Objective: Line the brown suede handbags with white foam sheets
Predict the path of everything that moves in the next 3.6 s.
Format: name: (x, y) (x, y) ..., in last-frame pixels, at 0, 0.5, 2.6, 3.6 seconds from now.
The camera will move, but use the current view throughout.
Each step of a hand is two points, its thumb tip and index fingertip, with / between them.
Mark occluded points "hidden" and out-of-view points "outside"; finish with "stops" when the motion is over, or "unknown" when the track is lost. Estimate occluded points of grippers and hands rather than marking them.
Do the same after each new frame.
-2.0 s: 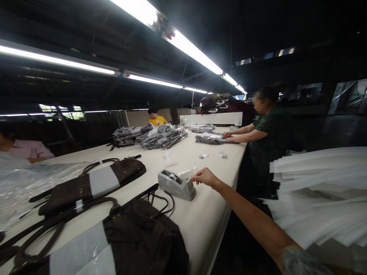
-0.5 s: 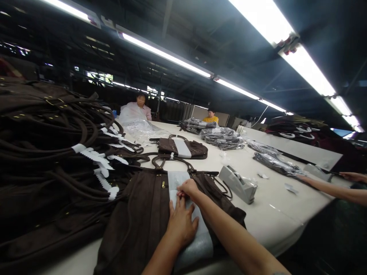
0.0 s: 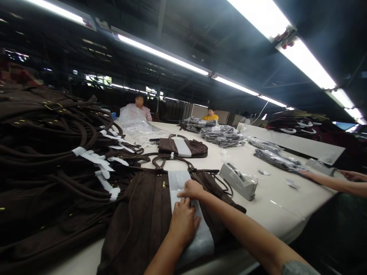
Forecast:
strip of clear tape: (181, 194) (182, 193) (190, 192) hidden
strip of clear tape: hidden hidden (253, 193) (175, 197)
left hand: (199, 216)/(197, 211) (194, 220)/(195, 210) (191, 225)/(193, 220) (189, 223)/(194, 220)
right hand: (180, 198)/(185, 193) (181, 199)/(176, 188) (252, 191)/(251, 195) (170, 193)/(173, 193)

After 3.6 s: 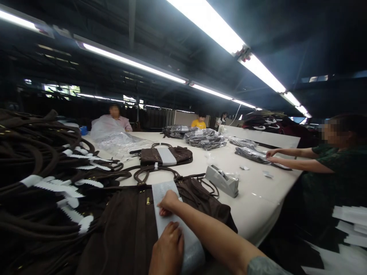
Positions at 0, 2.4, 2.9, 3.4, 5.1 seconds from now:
brown suede handbag with white foam band: (166, 225) (177, 222) (181, 220) (179, 217) (182, 233)
left hand: (177, 235)/(183, 231) outside unknown
right hand: (156, 207)/(159, 206) (142, 212)/(142, 214) (143, 211)/(131, 228) (138, 207)/(151, 210) (115, 239)/(130, 224)

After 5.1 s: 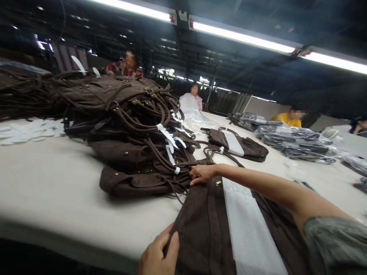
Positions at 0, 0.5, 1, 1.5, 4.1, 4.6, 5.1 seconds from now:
brown suede handbag with white foam band: (247, 228) (249, 234) (213, 220) (210, 213) (243, 210) (254, 217) (244, 217)
right hand: (190, 187)/(199, 184) (192, 190)/(194, 185) (196, 177)/(195, 174) (181, 170)/(179, 168) (266, 195)/(256, 194) (270, 242)/(276, 253) (257, 252)/(248, 235)

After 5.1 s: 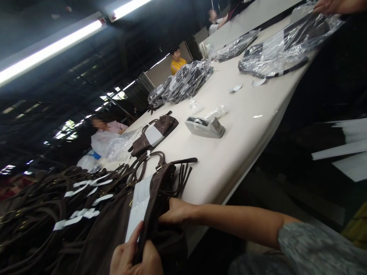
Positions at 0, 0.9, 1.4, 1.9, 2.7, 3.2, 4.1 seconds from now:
brown suede handbag with white foam band: (135, 222) (146, 222) (146, 215) (148, 221) (151, 215) (152, 216) (150, 221)
right hand: (158, 226)/(157, 217) (180, 199)/(178, 197) (178, 185)/(177, 185) (181, 167)/(181, 165) (173, 164)/(180, 163) (177, 162)/(181, 163) (174, 166)/(182, 167)

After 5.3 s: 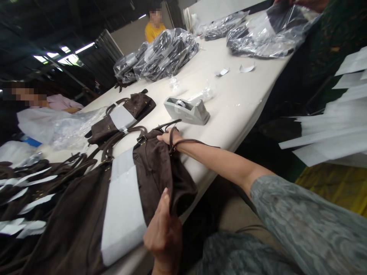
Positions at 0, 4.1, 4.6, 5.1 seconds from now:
brown suede handbag with white foam band: (122, 202) (128, 180) (126, 186) (125, 190)

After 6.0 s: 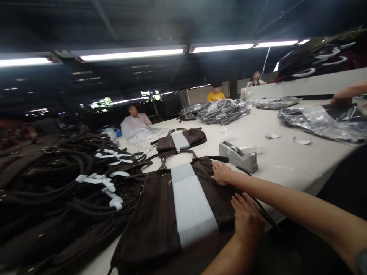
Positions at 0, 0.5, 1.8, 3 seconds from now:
brown suede handbag with white foam band: (188, 205) (200, 200) (186, 211) (184, 210)
left hand: (250, 206)/(245, 194) (169, 216)/(172, 203) (130, 246)/(134, 241) (123, 262)/(133, 269)
right hand: (211, 177)/(211, 168) (213, 179)/(212, 169) (151, 182)/(153, 181) (149, 203)/(148, 204)

